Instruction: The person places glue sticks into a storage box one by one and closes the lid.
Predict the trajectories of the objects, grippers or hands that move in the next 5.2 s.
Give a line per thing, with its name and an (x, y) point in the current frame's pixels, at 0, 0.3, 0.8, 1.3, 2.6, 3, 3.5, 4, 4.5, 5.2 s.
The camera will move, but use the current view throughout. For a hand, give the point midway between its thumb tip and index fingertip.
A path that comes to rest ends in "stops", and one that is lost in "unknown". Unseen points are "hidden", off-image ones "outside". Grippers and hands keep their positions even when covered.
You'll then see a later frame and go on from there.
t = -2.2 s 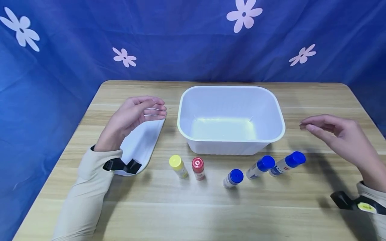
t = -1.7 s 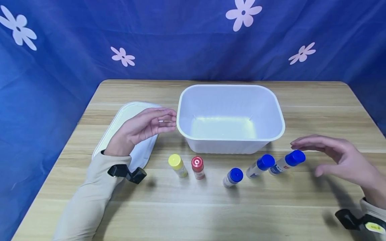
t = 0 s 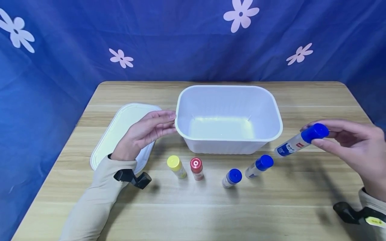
blue-capped glue stick: (301, 141) (309, 129) (311, 110) (296, 97) (260, 112) (255, 118) (251, 119) stops
right hand: (305, 132) (310, 115) (316, 91) (301, 83) (257, 104) (248, 111) (243, 111) (241, 111) (241, 110) (269, 123)

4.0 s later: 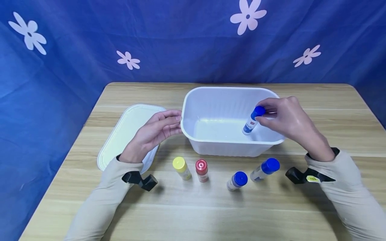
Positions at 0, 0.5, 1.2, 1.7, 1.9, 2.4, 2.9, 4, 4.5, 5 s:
blue-capped glue stick: (265, 169) (265, 169) (265, 169) (265, 169) (265, 169) (265, 169) (265, 169) (269, 162) (276, 150) (279, 136)
right hand: (247, 114) (247, 113) (276, 127) (288, 158) (281, 162) (268, 167) (265, 166) (269, 155) (280, 141) (284, 125)

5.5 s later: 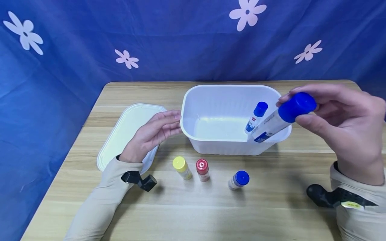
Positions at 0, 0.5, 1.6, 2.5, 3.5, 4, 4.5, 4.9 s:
blue-capped glue stick: (281, 119) (265, 112) (251, 118) (245, 119) stops
right hand: (290, 104) (268, 100) (243, 107) (239, 111) (245, 106) (265, 139) (234, 174) (228, 182)

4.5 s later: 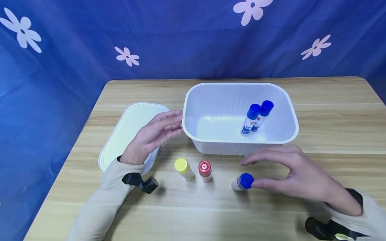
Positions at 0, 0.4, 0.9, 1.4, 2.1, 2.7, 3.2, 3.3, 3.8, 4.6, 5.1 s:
blue-capped glue stick: (242, 182) (242, 182) (243, 182) (242, 180) (241, 181) (242, 180) (249, 171) (250, 170) (250, 163) (262, 148) (262, 130)
right hand: (239, 176) (232, 184) (229, 189) (226, 186) (225, 188) (227, 185) (235, 175) (234, 173) (237, 163) (249, 149) (251, 129)

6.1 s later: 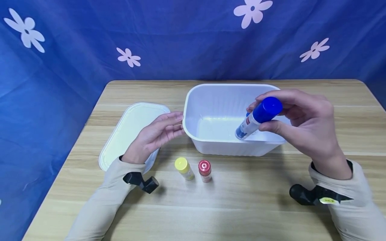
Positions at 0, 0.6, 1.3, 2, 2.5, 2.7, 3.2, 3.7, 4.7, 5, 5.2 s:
blue-capped glue stick: (258, 118) (255, 112) (253, 116) (248, 115) (243, 121) (242, 120) (241, 121) (241, 123) stops
right hand: (252, 113) (253, 104) (251, 108) (244, 110) (235, 117) stops

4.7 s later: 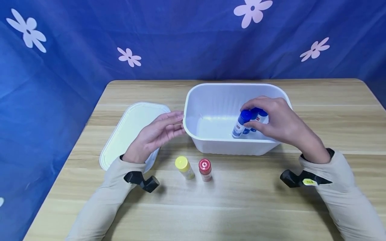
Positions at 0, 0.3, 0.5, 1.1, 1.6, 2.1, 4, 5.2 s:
left hand: (175, 116) (175, 115) (175, 115) (175, 115) (175, 115) (174, 116) (171, 119) (169, 169)
right hand: (233, 117) (235, 116) (234, 116) (233, 115) (232, 115) (256, 101) (285, 114) (286, 115)

